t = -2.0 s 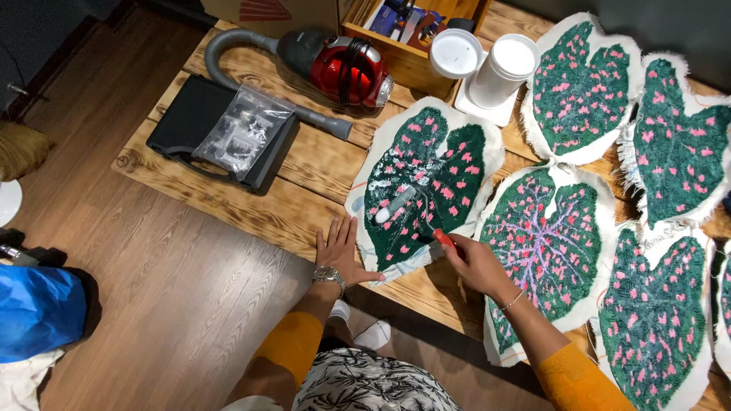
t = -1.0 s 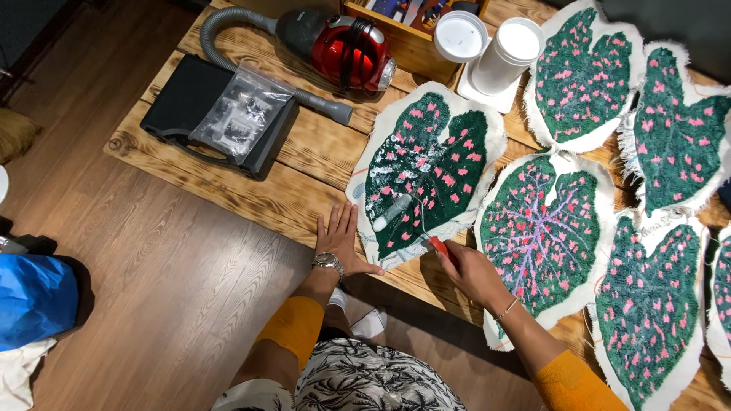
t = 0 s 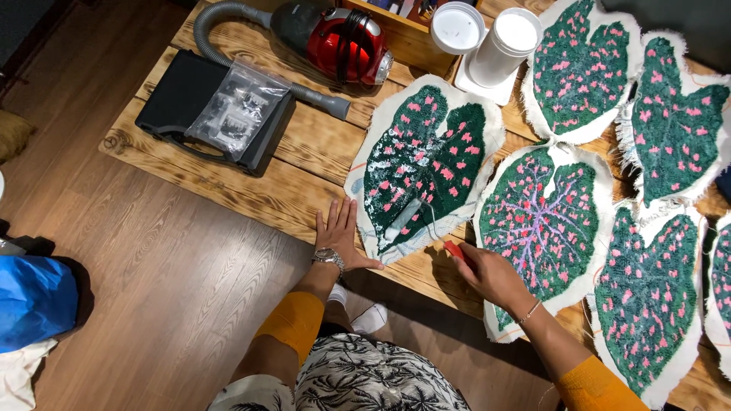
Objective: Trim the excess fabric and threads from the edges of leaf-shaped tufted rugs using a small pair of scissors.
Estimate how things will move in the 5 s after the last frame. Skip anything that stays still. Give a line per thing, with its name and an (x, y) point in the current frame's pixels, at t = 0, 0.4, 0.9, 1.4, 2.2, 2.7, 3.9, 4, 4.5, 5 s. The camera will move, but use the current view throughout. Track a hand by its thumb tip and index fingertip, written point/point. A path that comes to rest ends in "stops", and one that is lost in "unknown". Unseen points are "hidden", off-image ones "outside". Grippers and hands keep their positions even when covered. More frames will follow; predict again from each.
small paint roller with red handle: (449, 247) (439, 230) (457, 239) (447, 219) (453, 214) (454, 236) (444, 245) (448, 243) (452, 235) (474, 228)
right hand: (456, 260)/(459, 255) (443, 243)/(448, 242) (463, 252)/(463, 246) (450, 231)/(453, 229) (458, 224)/(459, 221) (464, 249)/(465, 235) (453, 259)/(455, 247) (459, 257)/(458, 240) (463, 250)/(466, 239) (484, 244)/(485, 229)

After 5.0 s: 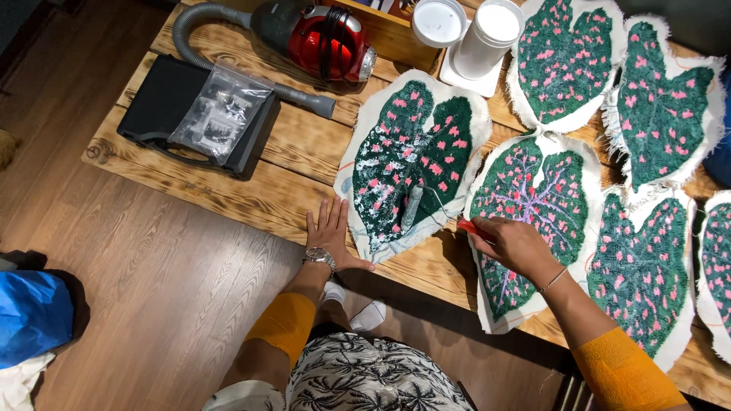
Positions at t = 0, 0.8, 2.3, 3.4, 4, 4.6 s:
small paint roller with red handle: (463, 224) (466, 231) (532, 60) (510, 91) (484, 185) (466, 208)
left hand: (370, 274)/(342, 199) (370, 274)/(341, 200) (321, 186)/(324, 214) (321, 187)/(325, 211) (420, 229)/(414, 215) (421, 239)/(427, 246)
right hand: (473, 239)/(475, 224) (473, 245)/(474, 228) (531, 69)/(520, 77) (524, 97)/(501, 102) (493, 194)/(487, 198) (477, 219)/(475, 211)

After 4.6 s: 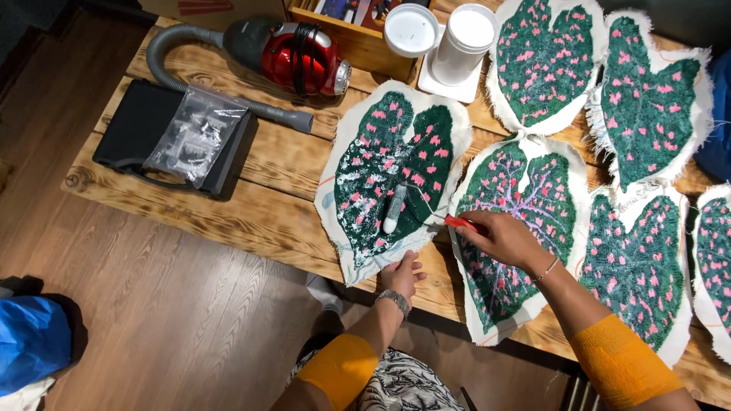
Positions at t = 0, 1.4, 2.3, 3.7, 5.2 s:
small paint roller with red handle: (450, 220) (472, 218) (464, 212) (465, 194) (479, 208)
right hand: (461, 231)/(460, 222) (480, 230)/(481, 217) (471, 222)/(473, 213) (471, 203)/(474, 198) (489, 217)/(490, 207)

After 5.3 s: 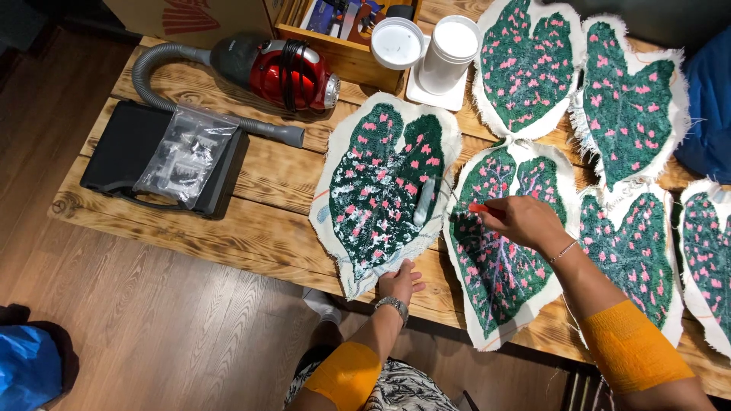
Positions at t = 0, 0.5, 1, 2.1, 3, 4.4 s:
small paint roller with red handle: (474, 208) (459, 176) (451, 164) (463, 177) (459, 179) (479, 182)
right hand: (482, 219)/(483, 213) (466, 181)/(470, 180) (457, 170)/(463, 173) (473, 184)/(485, 178) (469, 186)/(467, 176) (482, 197)/(486, 184)

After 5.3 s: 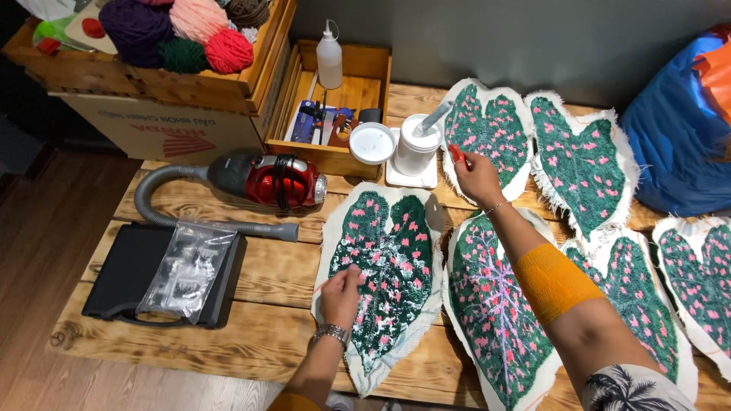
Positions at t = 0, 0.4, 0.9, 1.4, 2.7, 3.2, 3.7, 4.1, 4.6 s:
small paint roller with red handle: (453, 150) (464, 147) (452, 150) (441, 179) (431, 218) (435, 230) (434, 218) (435, 230) (420, 238)
left hand: (354, 270)/(361, 273) (327, 253)/(334, 259) (314, 245)/(322, 252) (317, 245)/(318, 252) (333, 248)/(335, 255) stops
right hand: (457, 160)/(457, 158) (468, 155)/(463, 168) (462, 157)/(447, 163) (454, 190)/(435, 194) (428, 229)/(437, 236) (433, 242)/(443, 247) (431, 232)/(442, 235) (436, 245)/(446, 243) (420, 256)/(429, 245)

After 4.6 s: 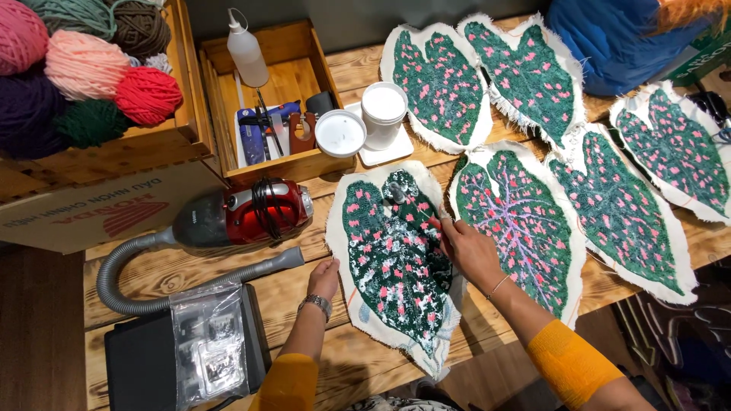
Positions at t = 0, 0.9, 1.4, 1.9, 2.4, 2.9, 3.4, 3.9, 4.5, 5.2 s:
small paint roller with red handle: (434, 221) (436, 237) (439, 247) (453, 260) (452, 241) (458, 214) (452, 204) (467, 227) (472, 215) (476, 213)
right hand: (442, 240)/(446, 225) (452, 254)/(444, 236) (459, 263)/(447, 245) (474, 277)/(460, 255) (477, 257)/(456, 238) (487, 205)/(458, 213) (475, 195)/(459, 210) (493, 218)/(468, 228) (483, 225)/(481, 217) (488, 221)/(476, 213)

